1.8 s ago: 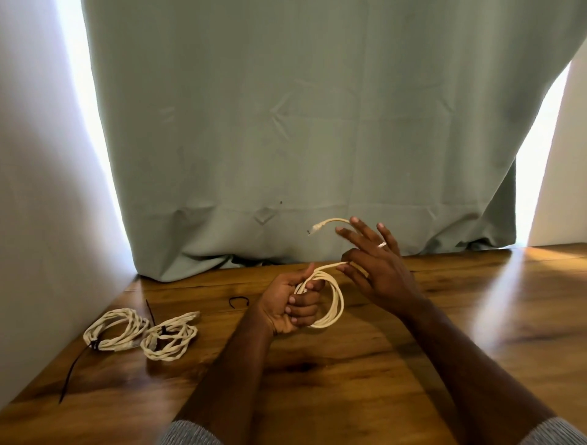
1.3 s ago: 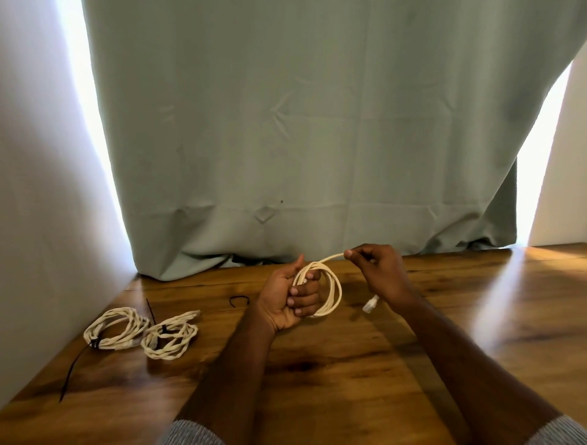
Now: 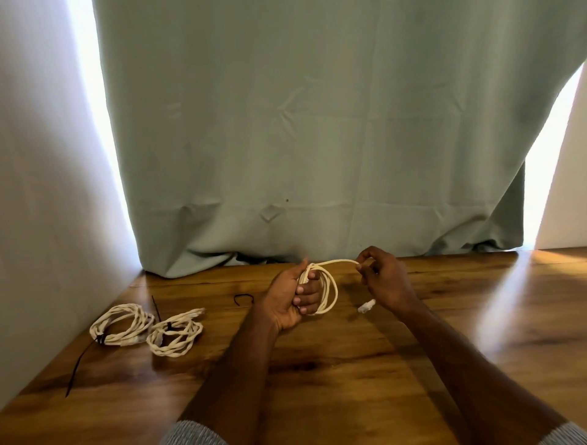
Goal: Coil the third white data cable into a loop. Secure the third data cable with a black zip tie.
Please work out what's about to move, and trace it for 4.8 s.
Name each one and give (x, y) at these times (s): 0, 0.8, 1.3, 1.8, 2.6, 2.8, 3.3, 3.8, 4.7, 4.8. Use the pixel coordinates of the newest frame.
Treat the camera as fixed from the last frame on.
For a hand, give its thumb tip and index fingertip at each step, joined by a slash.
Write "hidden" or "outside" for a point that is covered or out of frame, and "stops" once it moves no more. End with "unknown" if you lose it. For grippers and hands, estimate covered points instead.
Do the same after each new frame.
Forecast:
white data cable: (319, 287) (299, 281) (295, 276) (322, 278) (337, 299) (333, 304) (328, 294) (252, 290) (244, 293) (243, 294)
black zip tie: (243, 295) (243, 295) (243, 295) (243, 295) (243, 295) (243, 295) (243, 295) (253, 289) (271, 279) (265, 283)
left hand: (310, 260)/(314, 278) (294, 254)/(295, 265) (292, 252)/(318, 256) (314, 260)/(332, 275) (326, 259)/(331, 293) (321, 255)/(332, 294) (341, 285)/(342, 287) (235, 264)/(247, 275) (218, 273)/(230, 275) (218, 274)/(228, 275)
right hand: (358, 264)/(355, 261) (322, 310)/(311, 316) (305, 297)/(303, 291) (311, 291)/(312, 250) (334, 271)/(332, 272) (325, 267)/(327, 275) (335, 253)/(333, 269) (271, 262)/(267, 273) (278, 272)/(273, 273) (274, 273)/(269, 272)

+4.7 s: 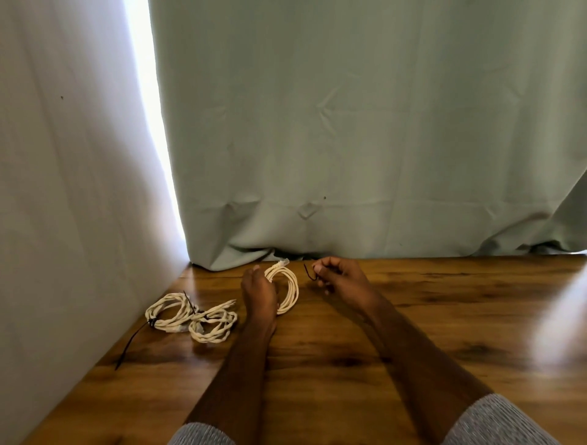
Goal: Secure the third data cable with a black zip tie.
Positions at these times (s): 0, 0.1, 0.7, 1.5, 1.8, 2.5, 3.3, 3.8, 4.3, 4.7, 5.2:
white data cable: (283, 288) (282, 288) (295, 286) (307, 298) (307, 300) (313, 295) (317, 303) stops
black zip tie: (309, 275) (304, 279) (296, 284) (303, 270) (305, 278) (315, 269) stops
left hand: (258, 268)/(270, 270) (258, 268)/(268, 269) (275, 263)/(283, 266) (296, 267)/(308, 274) (300, 273)/(311, 276) (315, 275)/(316, 271) (316, 280)/(319, 278) stops
right hand: (316, 268)/(311, 269) (312, 269)/(307, 269) (297, 275)/(297, 277) (303, 271)/(299, 268) (302, 271)/(299, 269) (316, 263)/(315, 262) (320, 272)/(317, 266) stops

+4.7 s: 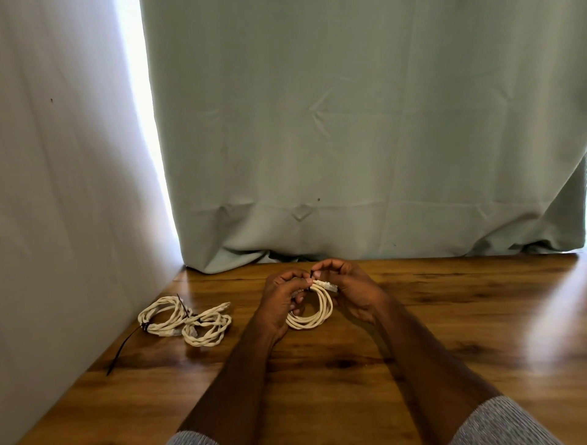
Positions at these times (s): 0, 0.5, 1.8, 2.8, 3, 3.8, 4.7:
white data cable: (310, 306) (310, 305) (311, 295) (310, 299) (310, 298) (315, 298) (322, 303)
left hand: (310, 282)/(313, 280) (310, 283)/(312, 281) (311, 270)/(312, 263) (303, 274)/(308, 268) (303, 271)/(309, 270) (312, 269)/(317, 269) (316, 281)/(316, 277)
right hand: (312, 275)/(311, 270) (314, 274)/(310, 268) (318, 253)/(315, 254) (313, 264)/(309, 261) (312, 262)/(308, 260) (317, 256)/(313, 256) (318, 271)/(315, 260)

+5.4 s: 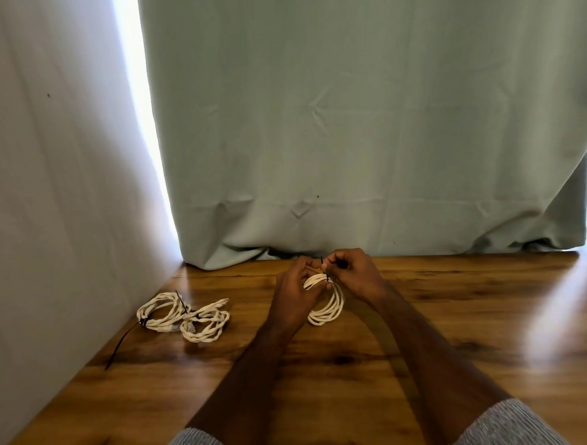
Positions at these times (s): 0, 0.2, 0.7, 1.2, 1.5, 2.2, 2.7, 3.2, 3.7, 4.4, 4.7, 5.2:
white data cable: (324, 299) (325, 295) (325, 291) (325, 291) (327, 294) (318, 303) (321, 306) (323, 305) (324, 305) (322, 308) (325, 311) (325, 312)
black zip tie: (326, 273) (324, 269) (322, 264) (323, 263) (327, 266) (322, 278) (325, 280) (325, 282) (328, 281) (327, 283) (330, 285) (330, 287)
left hand: (331, 282)/(322, 267) (324, 276)/(322, 266) (323, 272)/(323, 262) (324, 274)/(321, 260) (329, 278)/(324, 263) (320, 283)/(321, 277) (324, 287)/(324, 280) (325, 284)/(325, 280) (327, 283)/(327, 279) (328, 289)/(327, 282) (333, 290)/(330, 284) (330, 293)/(330, 287)
right hand: (322, 265)/(322, 269) (321, 260)/(321, 262) (321, 255)/(320, 257) (323, 254)/(322, 255) (326, 255)/(325, 256) (328, 273)/(320, 270) (331, 282)/(327, 279) (325, 284)/(331, 282) (327, 284)/(334, 280) (330, 286)/(329, 280) (330, 290)/(334, 283) (332, 290)/(335, 285)

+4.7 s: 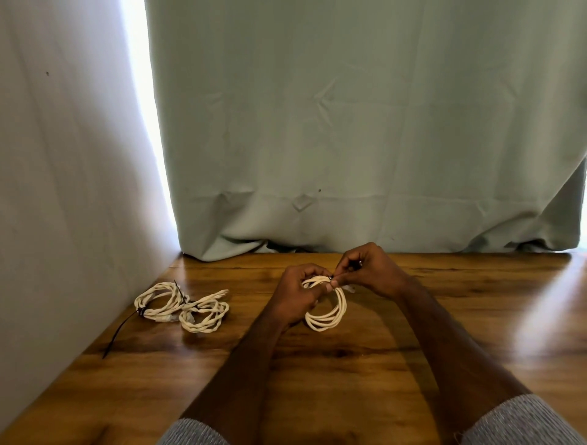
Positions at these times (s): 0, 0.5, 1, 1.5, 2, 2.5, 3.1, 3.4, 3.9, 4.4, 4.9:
white data cable: (325, 304) (325, 305) (328, 308) (327, 309) (332, 318) (313, 297) (284, 321) (292, 321) (301, 321) (316, 330) (349, 364)
black zip tie: (331, 278) (331, 280) (333, 282) (332, 285) (322, 279) (311, 273) (288, 299) (298, 300) (310, 303) (325, 311) (359, 335)
twisted white cable bundle: (204, 313) (204, 313) (204, 313) (204, 313) (204, 313) (204, 313) (204, 313) (206, 315) (248, 335) (269, 335) (287, 345)
left hand: (333, 283)/(331, 277) (330, 287)/(330, 280) (337, 289)/(334, 283) (334, 291)/(334, 285) (328, 300)/(329, 274) (312, 282)/(311, 273) (172, 277)/(175, 282) (186, 302)/(177, 307) (234, 312)/(235, 309) (265, 320)/(240, 323) (268, 327)/(264, 333)
right hand: (331, 283)/(335, 277) (332, 284)/(336, 279) (333, 286)/(324, 270) (331, 278)/(326, 280) (304, 273)/(303, 275) (316, 279)/(318, 274) (292, 299)/(291, 297) (302, 302)/(303, 301) (312, 305)/(314, 305) (328, 314)/(331, 312) (362, 339)/(368, 338)

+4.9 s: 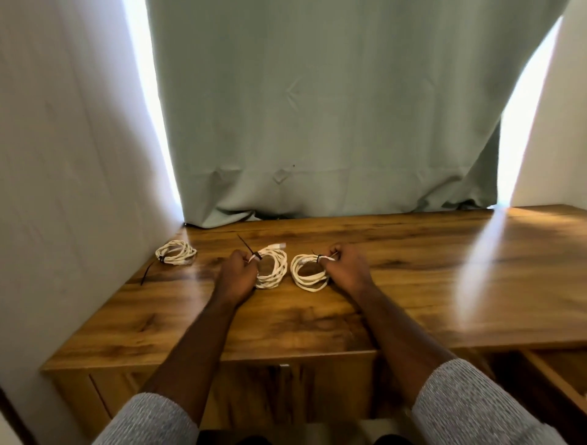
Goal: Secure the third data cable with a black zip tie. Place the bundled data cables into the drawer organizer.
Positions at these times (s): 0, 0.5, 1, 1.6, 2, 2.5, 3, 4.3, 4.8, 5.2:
white data cable: (310, 273) (386, 318) outside outside outside outside hidden hidden hidden hidden
black zip tie: (318, 258) (396, 294) outside hidden hidden hidden hidden hidden hidden hidden
twisted white cable bundle: (270, 266) (339, 289) outside outside outside outside hidden hidden hidden hidden
twisted white cable bundle: (175, 252) (175, 252) (175, 252) (175, 252) (175, 252) (175, 252) (175, 252) (170, 258) (223, 268) (284, 266)
left hand: (257, 257)/(254, 262) (330, 276)/(322, 286) (580, 341)/(563, 337) outside outside outside (368, 270)/(353, 284) (153, 264)/(144, 277) (186, 257)/(180, 270) (247, 251)/(241, 260)
right hand: (320, 260)/(325, 259) (399, 295)/(404, 297) outside outside outside outside (409, 286)/(410, 289) (175, 244)/(183, 248) (225, 258)/(234, 248) (292, 256)/(296, 245)

